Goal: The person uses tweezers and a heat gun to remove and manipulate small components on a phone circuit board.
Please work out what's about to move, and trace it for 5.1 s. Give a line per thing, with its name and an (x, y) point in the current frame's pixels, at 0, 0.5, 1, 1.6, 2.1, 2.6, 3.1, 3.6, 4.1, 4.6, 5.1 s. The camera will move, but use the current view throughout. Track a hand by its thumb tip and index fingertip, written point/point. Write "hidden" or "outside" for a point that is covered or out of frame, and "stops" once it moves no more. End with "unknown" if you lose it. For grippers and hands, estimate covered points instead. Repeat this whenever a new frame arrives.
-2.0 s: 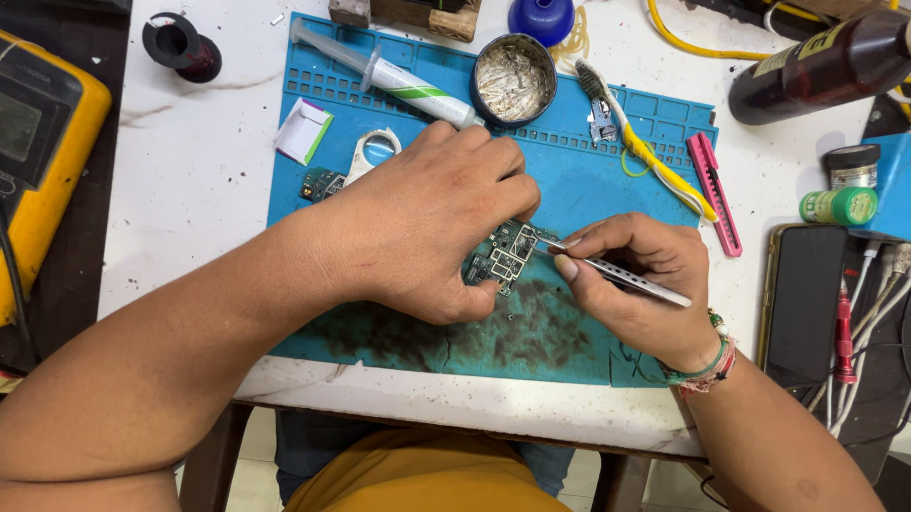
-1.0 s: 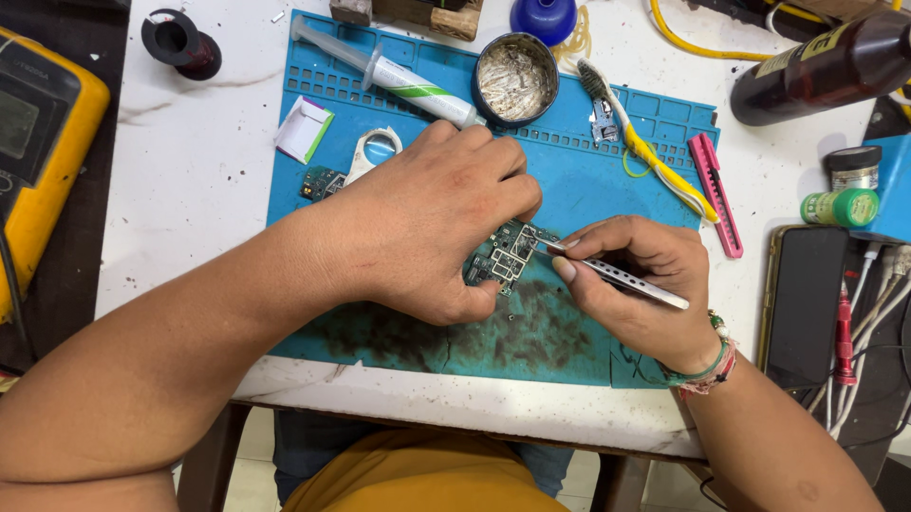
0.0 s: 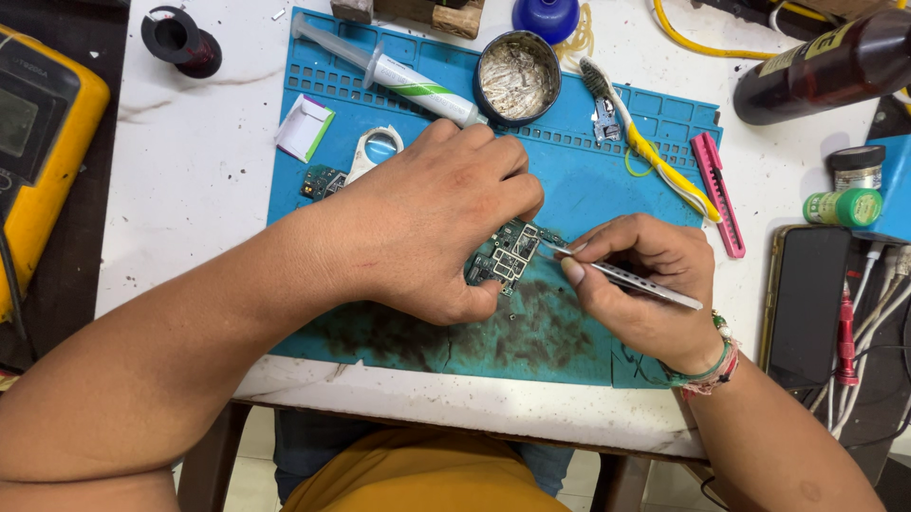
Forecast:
metal tweezers: (623, 276) (622, 278) (621, 278) (621, 275) (627, 264) (626, 267) (627, 266) (627, 267) (627, 267) (627, 267) (644, 258)
left hand: (487, 292)/(517, 210) (486, 293)/(517, 213) (485, 292)/(516, 212) (486, 291)/(518, 211) (484, 292)/(516, 212) (487, 292)/(516, 213) (486, 293)/(516, 213) (485, 292)/(517, 211) (485, 292)/(517, 212) (486, 294)/(518, 213) (477, 223)/(499, 175)
right hand: (574, 268)/(584, 259) (573, 271)/(581, 260) (572, 272)/(580, 261) (569, 269)/(578, 259) (578, 256)/(587, 249) (577, 258)/(585, 249) (577, 259)/(586, 251) (577, 260)/(585, 251) (577, 261)/(586, 252) (576, 261)/(585, 253) (602, 241)/(610, 234)

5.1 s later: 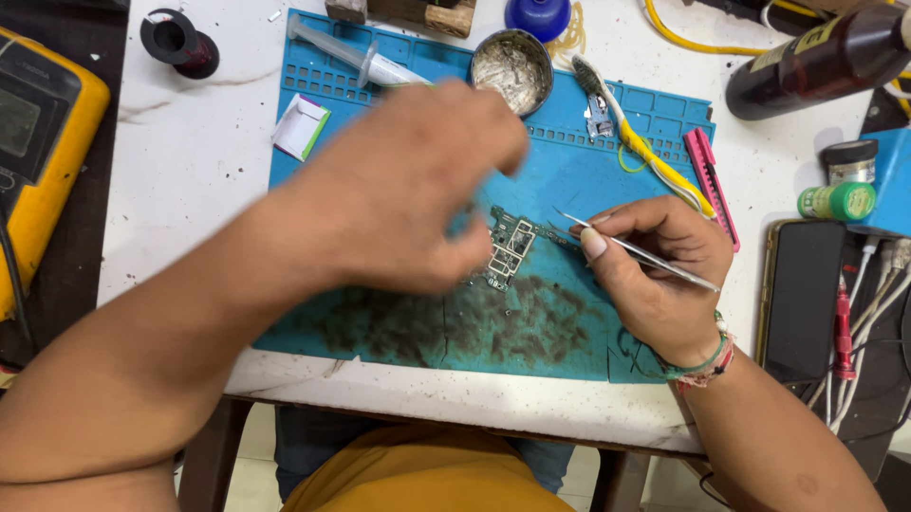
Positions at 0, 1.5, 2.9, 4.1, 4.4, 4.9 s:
left hand: (471, 219)/(491, 171) (506, 279)/(494, 235) (515, 275)/(501, 241) (515, 278)/(487, 249) stops
right hand: (596, 237)/(604, 230) (565, 262)/(573, 228) (599, 239)/(611, 222) (574, 252)/(581, 241) stops

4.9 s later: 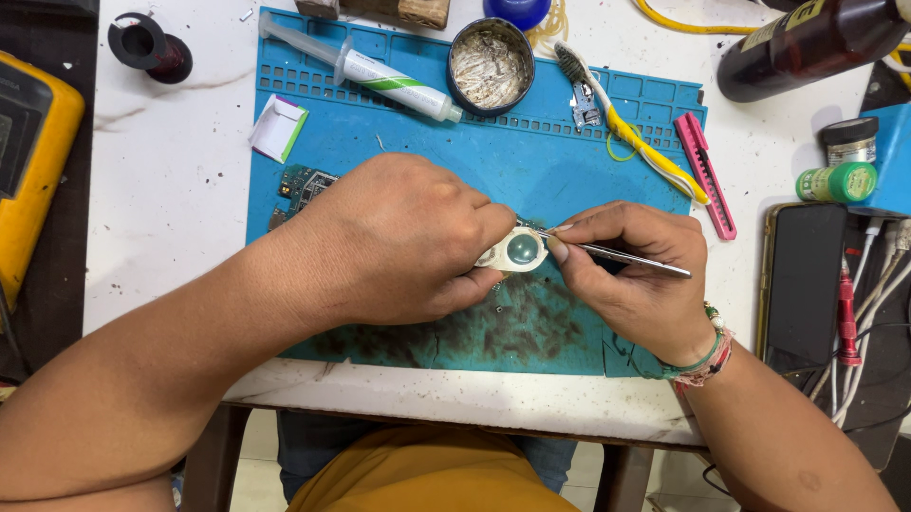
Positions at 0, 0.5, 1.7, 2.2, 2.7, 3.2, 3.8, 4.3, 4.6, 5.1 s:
white folding magnifier loupe: (511, 250) (511, 251) (510, 252) (514, 256) (511, 256) (511, 257) (510, 256) (510, 257) (475, 175) (455, 140)
left hand: (497, 277)/(466, 248) (498, 277)/(468, 247) (497, 277)/(469, 247) (500, 278)/(484, 249) (498, 280)/(479, 252) (496, 280)/(476, 250) (495, 281)/(473, 250) (496, 283)/(474, 252) (469, 205)/(458, 160) (470, 280)/(467, 219)

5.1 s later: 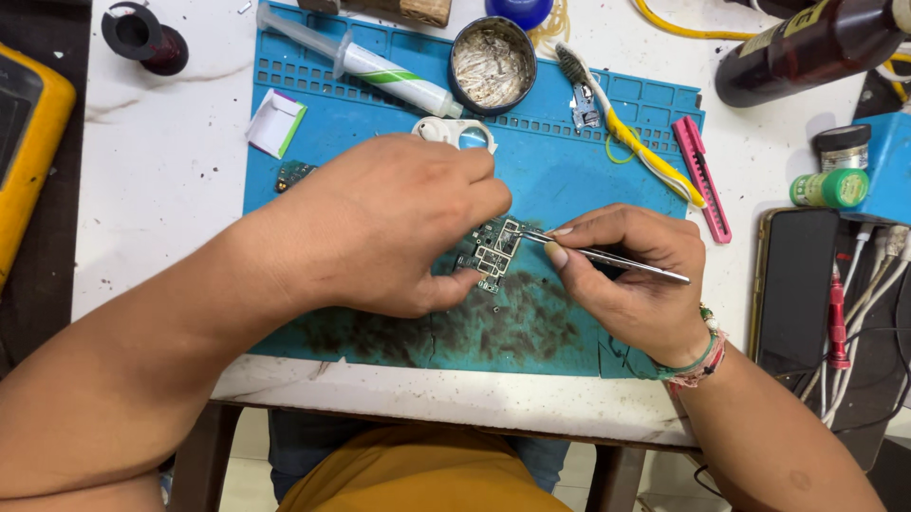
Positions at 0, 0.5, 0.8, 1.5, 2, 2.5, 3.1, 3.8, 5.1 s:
left hand: (467, 279)/(465, 217) (468, 284)/(463, 220) (468, 281)/(464, 220) (470, 291)/(470, 221) (467, 296)/(475, 222) (464, 296)/(475, 222) (460, 295)/(478, 220) (471, 290)/(493, 205) (471, 293)/(487, 222)

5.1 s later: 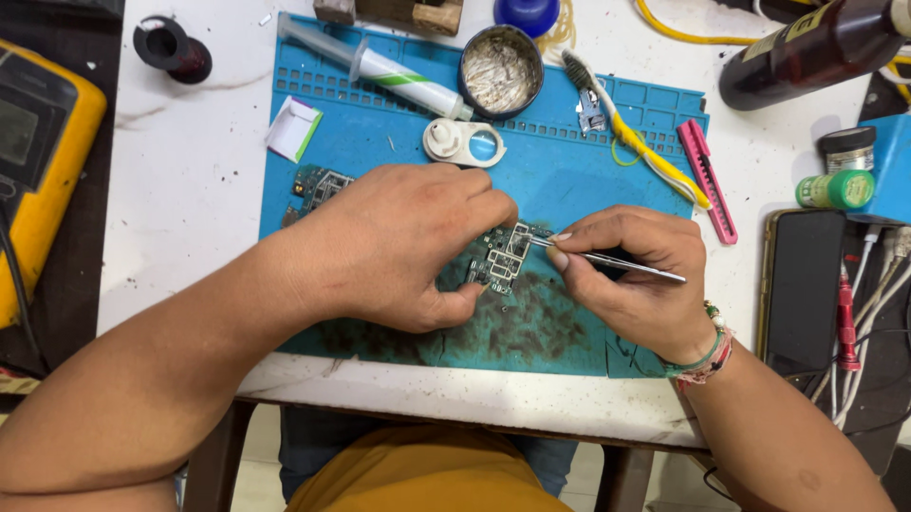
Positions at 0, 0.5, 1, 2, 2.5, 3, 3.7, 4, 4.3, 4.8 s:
metal tweezers: (605, 259) (605, 257) (617, 256) (624, 255) (614, 256) (596, 268) stops
right hand: (561, 256)/(563, 246) (560, 257)/(563, 245) (568, 250)/(578, 238) (572, 245)/(583, 231) (564, 251)/(572, 235) (554, 269)/(553, 253) stops

